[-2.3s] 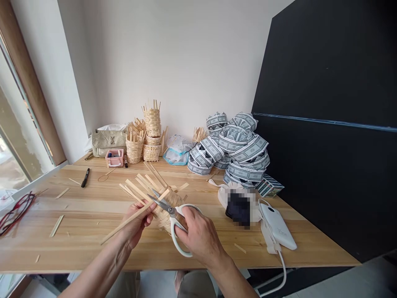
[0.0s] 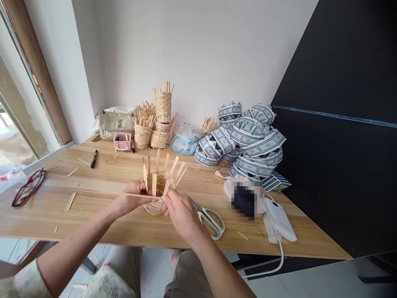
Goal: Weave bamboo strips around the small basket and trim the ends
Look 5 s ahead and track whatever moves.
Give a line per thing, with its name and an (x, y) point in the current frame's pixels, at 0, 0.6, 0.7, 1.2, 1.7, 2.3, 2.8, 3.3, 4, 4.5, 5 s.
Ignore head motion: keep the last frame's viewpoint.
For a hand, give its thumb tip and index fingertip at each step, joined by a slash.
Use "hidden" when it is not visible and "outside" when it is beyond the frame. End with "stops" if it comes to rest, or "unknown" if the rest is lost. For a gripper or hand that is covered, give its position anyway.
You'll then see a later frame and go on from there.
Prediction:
small woven bamboo basket: (158, 195) (158, 194) (158, 194) (158, 194) (160, 191) (166, 193) (165, 192) (163, 196) (183, 206) (178, 196) (175, 196)
thin bamboo weaving strip: (140, 196) (139, 199) (140, 200) (131, 197) (129, 193) (138, 194) (136, 198) (135, 188) (161, 198) (153, 211) (156, 201)
left hand: (159, 199)/(152, 200) (158, 198)/(149, 200) (159, 199)/(149, 200) (155, 197)/(156, 200) (154, 194)/(154, 192) (159, 194)/(159, 195) (159, 193)/(158, 190) (158, 181)/(152, 187) (187, 197)/(176, 197) (178, 207)/(173, 201) (162, 202)/(173, 198)
right hand: (166, 197)/(162, 205) (166, 202)/(161, 207) (166, 202)/(161, 208) (167, 202)/(163, 210) (185, 200)/(180, 190) (174, 194)/(173, 179) (176, 194)/(175, 178) (195, 195)/(190, 190) (196, 199)/(187, 190) (179, 204)/(172, 207) (173, 207)/(170, 214)

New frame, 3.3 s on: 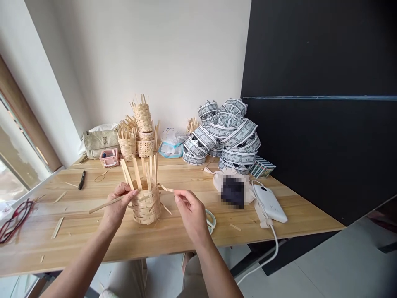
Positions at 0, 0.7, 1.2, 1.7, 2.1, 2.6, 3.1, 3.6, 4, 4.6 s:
small woven bamboo basket: (146, 204) (163, 209) (160, 201) (156, 202) (158, 200) (157, 200) (156, 198) stops
thin bamboo weaving strip: (115, 201) (140, 206) (136, 220) (138, 210) (141, 203) (132, 227) (140, 222) (141, 226) (137, 210) (133, 204)
left hand: (139, 190)/(135, 197) (167, 200)/(159, 202) (160, 212)/(157, 207) (142, 210)/(153, 203) (144, 203)/(150, 196) (147, 211)/(147, 214) (131, 223)/(143, 215) (142, 230)/(143, 222) (144, 211)/(144, 207) (143, 204)/(142, 208)
right hand: (175, 197)/(171, 193) (174, 200)/(165, 193) (161, 209)/(155, 213) (157, 213)/(154, 220) (157, 211)/(155, 218) (155, 216)/(156, 219) (155, 212)/(156, 222) (160, 210)/(150, 211) (162, 206)/(151, 206) (163, 206)/(150, 202)

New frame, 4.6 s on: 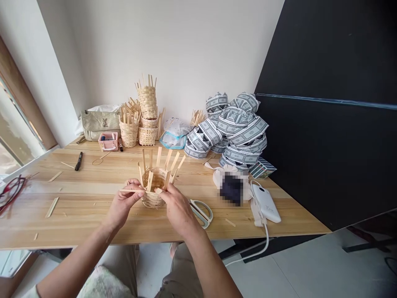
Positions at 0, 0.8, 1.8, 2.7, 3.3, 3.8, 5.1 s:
small woven bamboo basket: (154, 188) (158, 189) (148, 199) (135, 200) (140, 202) (144, 201) (159, 201)
thin bamboo weaving strip: (133, 191) (135, 191) (127, 179) (119, 175) (123, 178) (126, 177) (157, 194)
left hand: (144, 193)/(142, 196) (148, 190)/(147, 193) (144, 179)/(144, 168) (139, 179)/(141, 170) (141, 179)/(142, 173) (143, 178)/(146, 169) (157, 195)/(158, 179)
right hand: (163, 197)/(151, 191) (171, 186)/(172, 174) (159, 194)/(160, 178) (148, 179)/(150, 180) (153, 181)/(156, 183) (156, 176)/(158, 180) (164, 195)/(160, 198)

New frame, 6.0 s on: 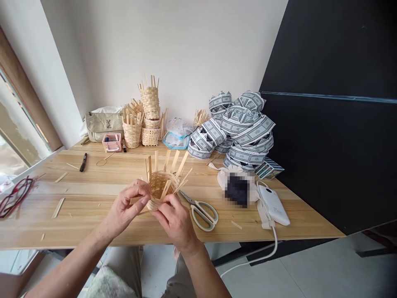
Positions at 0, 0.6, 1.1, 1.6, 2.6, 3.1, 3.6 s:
small woven bamboo basket: (161, 190) (158, 189) (156, 189) (154, 187) stops
thin bamboo weaving strip: (152, 199) (138, 210) (151, 203) (149, 195) hidden hidden hidden
left hand: (149, 196)/(148, 205) (139, 205)/(142, 198) (148, 212)/(150, 201) (145, 191)/(145, 195) (143, 186)/(140, 189) (146, 186)/(141, 191) (148, 187)/(145, 189)
right hand: (154, 207)/(157, 216) (157, 201)/(154, 211) (164, 200)/(155, 206) (160, 195)/(154, 202) (162, 189)/(170, 178) unknown

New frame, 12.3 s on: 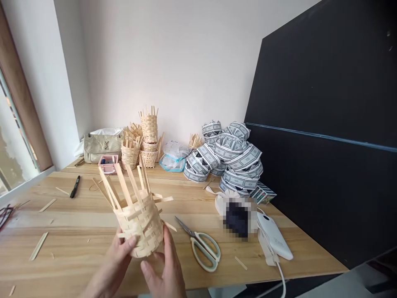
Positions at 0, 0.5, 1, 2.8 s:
small woven bamboo basket: (140, 223) (122, 209) (118, 209) hidden
white-handled scissors: (199, 245) (198, 243) (189, 254) (169, 265)
left hand: (136, 232)/(139, 213) (99, 220)/(123, 203) (97, 222)/(114, 207) unknown
right hand: (147, 255)/(164, 224) (205, 251)/(203, 244) (184, 256)/(179, 252) (170, 272)/(171, 263)

